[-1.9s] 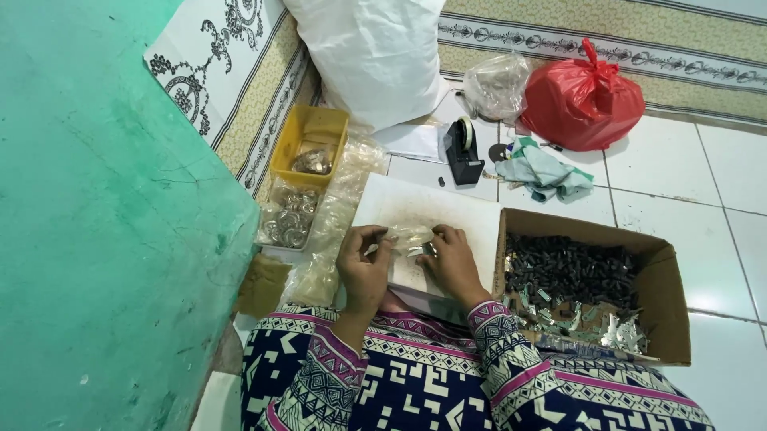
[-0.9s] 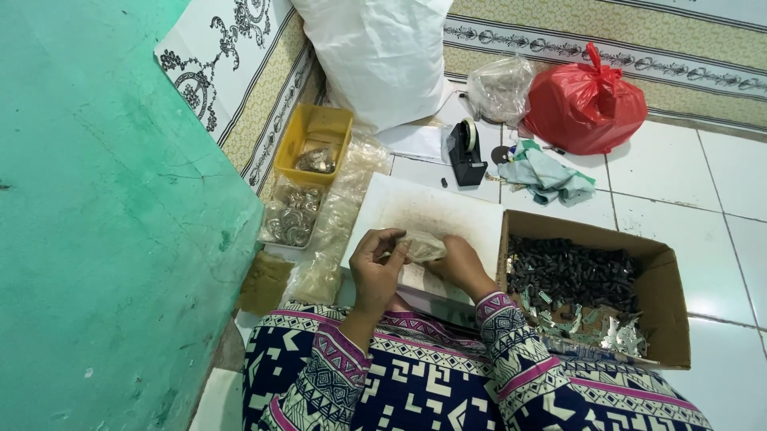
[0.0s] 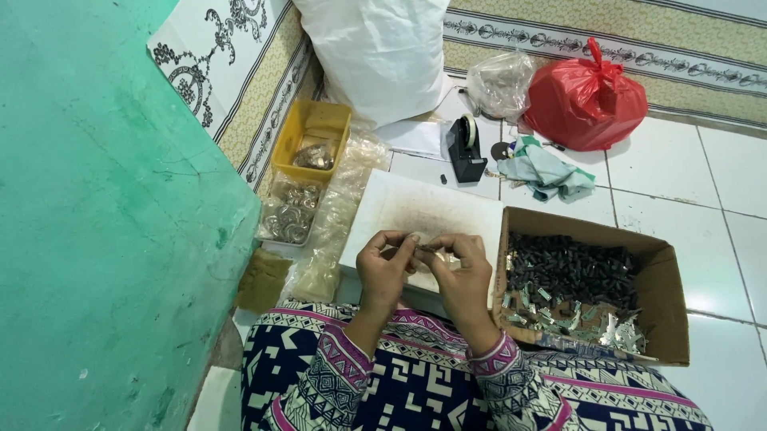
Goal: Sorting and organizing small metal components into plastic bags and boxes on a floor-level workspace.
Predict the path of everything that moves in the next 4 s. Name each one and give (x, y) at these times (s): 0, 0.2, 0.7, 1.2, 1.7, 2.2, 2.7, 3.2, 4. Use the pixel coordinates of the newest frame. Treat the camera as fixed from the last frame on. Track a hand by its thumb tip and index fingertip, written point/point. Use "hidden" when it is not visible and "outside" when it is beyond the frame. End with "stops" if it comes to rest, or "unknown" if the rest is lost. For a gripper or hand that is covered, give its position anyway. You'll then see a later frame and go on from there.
small clear plastic bag: (422, 251) (423, 248) (430, 247) (423, 249) (419, 248) (444, 259) (462, 268) (458, 261) (461, 245)
left hand: (414, 241)/(413, 239) (412, 236)/(411, 237) (420, 237)/(412, 227) (410, 238)/(404, 224) (411, 238)/(408, 222) (420, 238)/(435, 226) (448, 260)/(436, 258) (447, 265)/(432, 211) (448, 271)/(429, 254)
right hand: (417, 252)/(428, 247) (415, 252)/(425, 238) (452, 265)/(450, 252) (441, 268)/(445, 260) (420, 247)/(422, 232) (470, 234)/(454, 235) (475, 250)/(475, 244) (483, 246)/(484, 241) (497, 217)/(508, 192)

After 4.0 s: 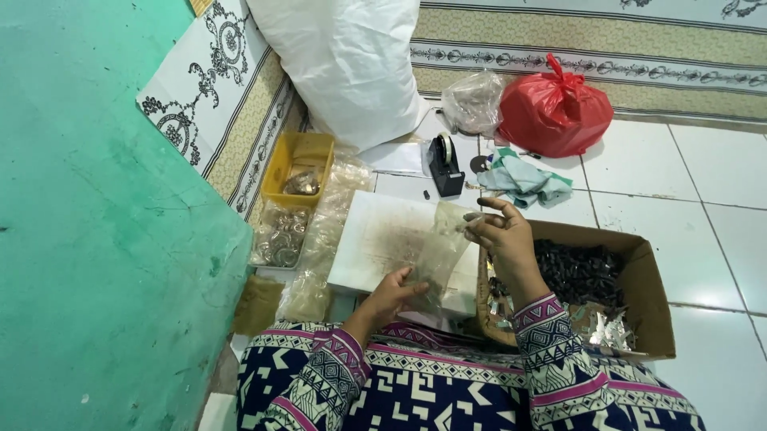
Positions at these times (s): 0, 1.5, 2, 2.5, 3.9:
small clear plastic bag: (439, 256) (431, 258) (423, 257) (420, 268) (411, 270)
left hand: (432, 283)/(416, 268) (435, 230)/(420, 224) (419, 225)/(420, 215) (401, 241)/(413, 237) (413, 259)/(411, 251)
right hand: (471, 226)/(480, 201) (444, 221)/(447, 212) (441, 233)/(442, 225) (452, 228)/(444, 215) (415, 270)/(421, 242)

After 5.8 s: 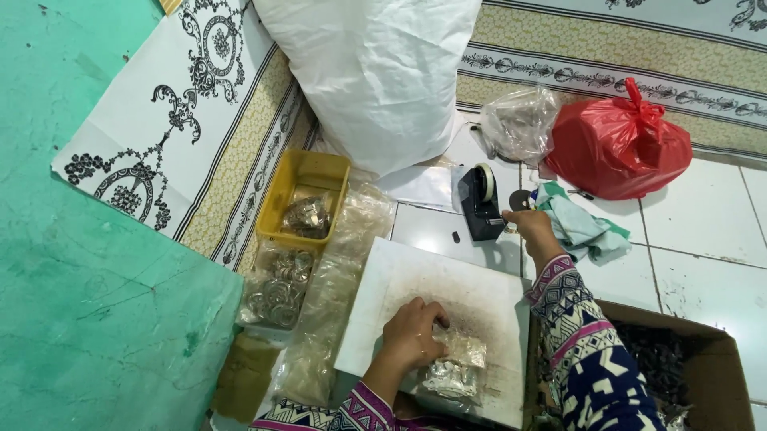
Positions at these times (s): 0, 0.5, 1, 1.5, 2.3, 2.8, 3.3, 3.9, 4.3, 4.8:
small clear plastic bag: (455, 369) (453, 369) (455, 371) (452, 364) (449, 365) (448, 362) (458, 350) (447, 333) (445, 329) (444, 337)
strip of clear tape: hidden (495, 243) (480, 310) (461, 366) hidden hidden hidden hidden hidden hidden
left hand: (443, 352)/(442, 327) (445, 355)/(443, 329) (451, 359)/(447, 331) (449, 360)/(446, 333) (448, 360)/(447, 335) (449, 360)/(448, 335) (463, 370)/(453, 348) (414, 338)/(414, 318) (444, 354)/(426, 336) (441, 339)/(424, 321)
right hand: (505, 213)/(511, 219) (490, 246)/(503, 249) (484, 309)/(481, 304) (464, 372)/(463, 368) (460, 379)/(465, 357) (460, 356)/(474, 353) (452, 392)/(492, 341) (469, 379)/(469, 369) (462, 356)/(477, 341) (463, 363)/(470, 344)

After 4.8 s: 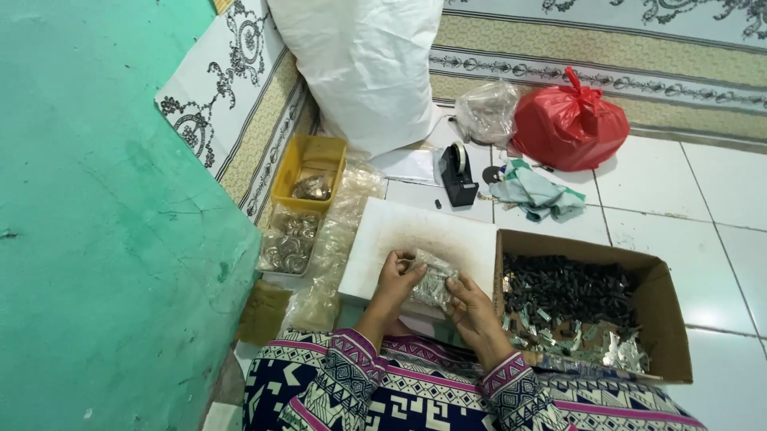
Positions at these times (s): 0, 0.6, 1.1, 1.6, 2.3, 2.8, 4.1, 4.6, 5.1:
small clear plastic bag: (433, 279) (375, 242) (321, 188) (309, 174) stops
left hand: (426, 264)/(413, 255) (363, 234)/(348, 230) (302, 183)/(285, 187) (278, 175)/(262, 177) (418, 241)/(425, 231) (519, 333)/(528, 327) (515, 339)/(511, 333) (521, 334)/(513, 321) (517, 343)/(508, 320)
right hand: (445, 278)/(452, 270) (379, 244)/(387, 231) (330, 188)/(344, 181) (318, 176)/(334, 155) (444, 285)/(438, 275) (600, 340)/(603, 323) (536, 342)/(540, 345) (544, 336)/(541, 335) (523, 344)/(531, 347)

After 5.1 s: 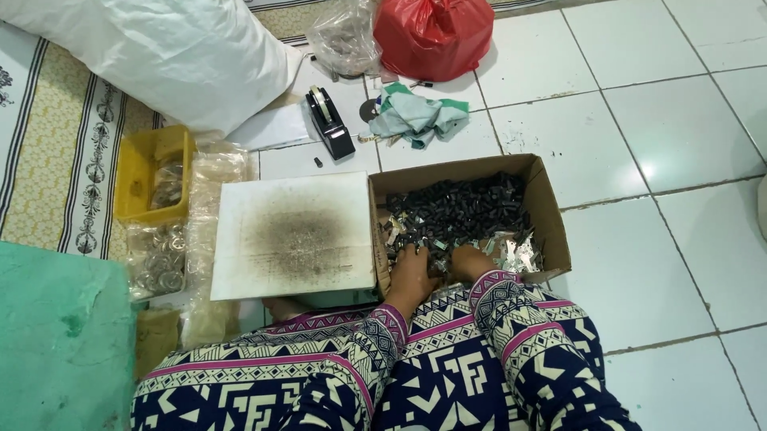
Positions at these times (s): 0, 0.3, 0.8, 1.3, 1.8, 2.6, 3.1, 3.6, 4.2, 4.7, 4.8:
left hand: (436, 279)/(424, 260) (426, 257)/(420, 250) (430, 272)/(427, 260) (420, 263)/(426, 257) (434, 257)/(430, 243) (428, 241)/(422, 249) (431, 252)/(426, 233) (428, 252)/(426, 233) (424, 255)/(420, 236) stops
right hand: (450, 275)/(460, 275) (442, 257)/(450, 252) (454, 261)/(454, 255) (448, 260)/(437, 244) (431, 249)/(433, 243) (497, 240)/(497, 242) (503, 250)/(495, 242) (486, 245)/(489, 248) (487, 245)/(484, 251) (501, 233)/(498, 236) (514, 225)/(515, 230)

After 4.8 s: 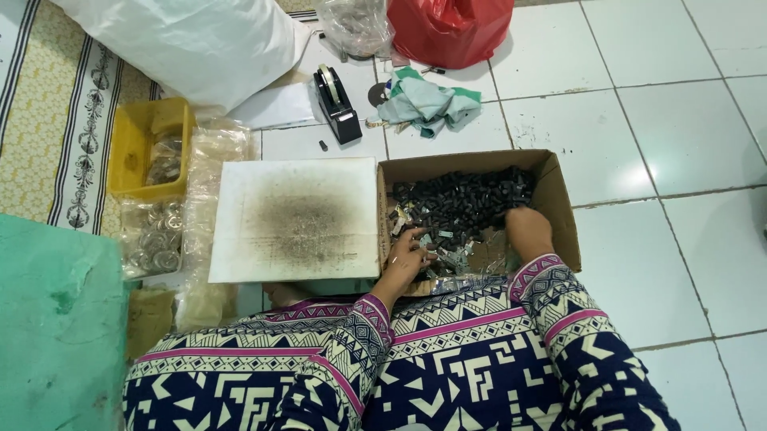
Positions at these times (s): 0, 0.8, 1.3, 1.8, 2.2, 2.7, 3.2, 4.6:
stack of flat silver metal pieces: hidden hidden hidden hidden hidden (422, 237) (344, 242) (313, 241)
left hand: (422, 249)/(423, 230) (424, 249)/(424, 231) (427, 250)/(425, 233) (429, 251)/(428, 236) (430, 250)/(431, 232) (417, 240)/(416, 225) (334, 250)/(327, 232) (480, 268)/(484, 248)
right hand: (515, 222)/(516, 227) (509, 245)/(510, 241) (488, 250)/(488, 246) (474, 250)/(483, 249) (466, 254)/(472, 249) (425, 244)/(431, 229) (343, 245)/(346, 226) (500, 260)/(504, 251)

